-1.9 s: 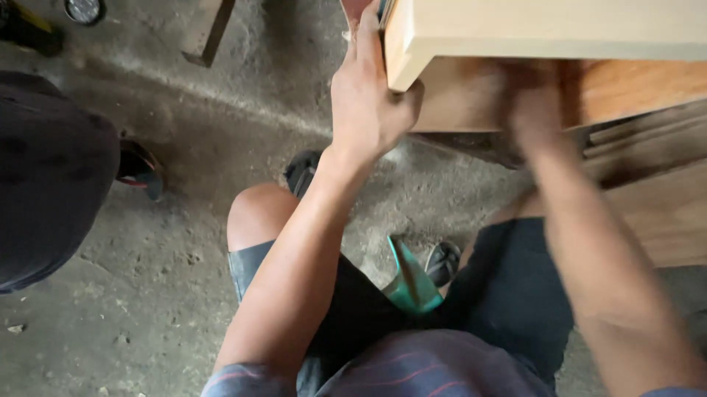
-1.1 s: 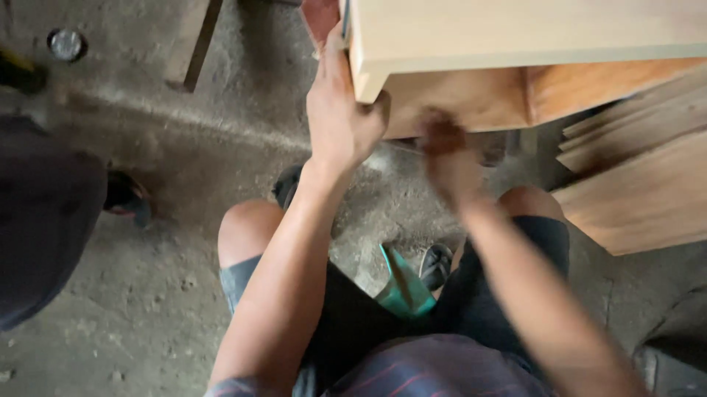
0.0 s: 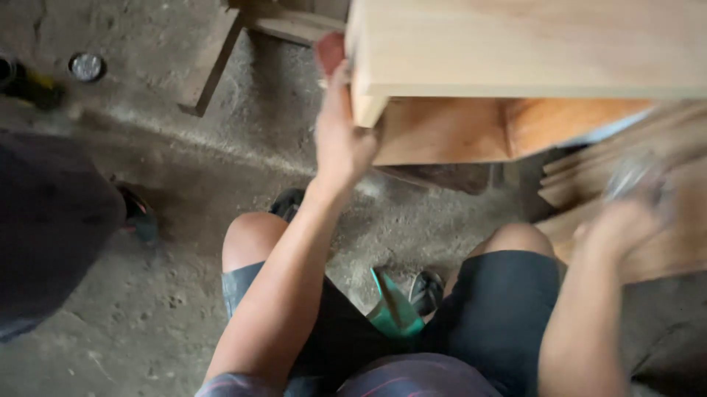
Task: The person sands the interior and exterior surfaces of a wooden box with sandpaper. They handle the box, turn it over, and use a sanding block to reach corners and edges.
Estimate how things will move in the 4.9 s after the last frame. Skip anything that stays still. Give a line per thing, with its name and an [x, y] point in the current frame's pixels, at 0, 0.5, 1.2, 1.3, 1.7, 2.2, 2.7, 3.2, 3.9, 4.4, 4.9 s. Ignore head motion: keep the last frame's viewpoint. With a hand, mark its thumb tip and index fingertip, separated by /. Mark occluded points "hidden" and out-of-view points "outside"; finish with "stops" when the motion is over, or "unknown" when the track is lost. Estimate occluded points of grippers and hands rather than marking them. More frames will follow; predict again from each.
wooden box (drawer): [514, 77] outside outside outside [685, 31] [590, 21] [587, 46] [587, 46] [587, 46] [544, 10] [501, 32]
red sandpaper piece: [330, 53] outside outside outside outside hidden [398, 191] [411, 206] [316, 118] [331, 26] [329, 7]
metal scraper blade: [632, 179] [581, 101] [460, 134] [447, 138] [443, 137] [472, 135] [395, 223] [368, 253] [417, 191] [389, 158] [376, 140]
left hand: [375, 111]/[353, 61] [317, 117]/[316, 94] outside outside outside outside [398, 233]/[383, 200] [387, 254]/[392, 229] [352, 164]/[323, 136] [393, 64]/[372, 45] [376, 78]/[349, 3]
right hand: [634, 168]/[632, 158] [581, 85]/[569, 84] [496, 112]/[499, 105] [466, 114]/[460, 111] [453, 128]/[440, 128] [463, 136]/[469, 113] [420, 202]/[404, 213] [422, 220]/[423, 189] [408, 196]/[408, 195] [389, 170]/[388, 140] [380, 153]/[371, 132]

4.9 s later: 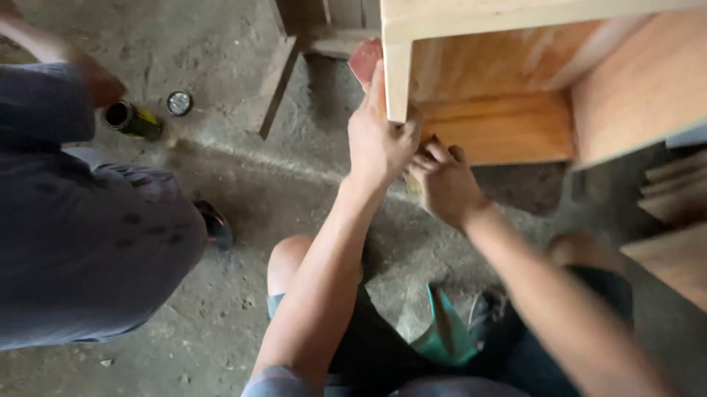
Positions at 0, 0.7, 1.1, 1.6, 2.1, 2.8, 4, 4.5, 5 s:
wooden box (drawer): [514, 72] [514, 72] [523, 75] [534, 66] [526, 61] stops
red sandpaper piece: [366, 62] [364, 53] [362, 62] [366, 57] [362, 56] [421, 126] [468, 250] [507, 217] [464, 116]
metal scraper blade: [420, 163] [514, 132] [529, 138] hidden hidden [476, 211] [438, 278] [408, 316] [376, 184]
left hand: [410, 113]/[381, 56] [413, 109]/[379, 50] [411, 113]/[380, 56] [419, 115]/[377, 55] [424, 111]/[374, 49] [441, 210]/[422, 165] [448, 279]/[452, 268] [411, 258]/[430, 250] [356, 127]/[358, 110]
right hand: [424, 175]/[415, 156] [470, 164]/[466, 142] [505, 164]/[500, 141] [468, 135]/[463, 115] [437, 128]/[430, 109] [498, 191]/[499, 194] [472, 262]/[463, 254] [520, 223]/[501, 209] [451, 126]/[450, 101]

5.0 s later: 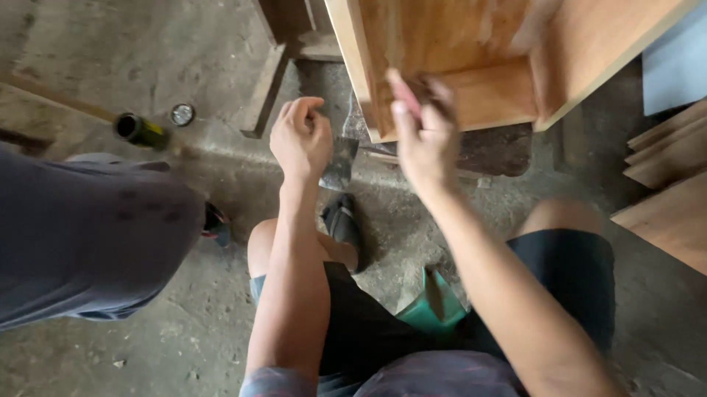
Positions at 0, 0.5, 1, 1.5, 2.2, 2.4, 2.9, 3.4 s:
wooden box (drawer): [470, 50] [479, 49] [477, 52] [467, 64] [473, 55] stops
metal scraper blade: [338, 163] [359, 140] [358, 153] [357, 166] [364, 152] stops
left hand: [316, 111]/[318, 96] [387, 77]/[337, 22] [373, 101]/[335, 36] [380, 100]/[330, 38] [376, 99]/[334, 40] [381, 90]/[334, 39] [376, 95]/[336, 37] [371, 101]/[332, 45]
right hand: [395, 105]/[392, 82] [404, 112]/[396, 94] [380, 112]/[378, 98] [415, 96]/[414, 85] [395, 96]/[402, 78] [456, 84]/[451, 78] [451, 97]/[454, 87] [471, 89]/[473, 81]

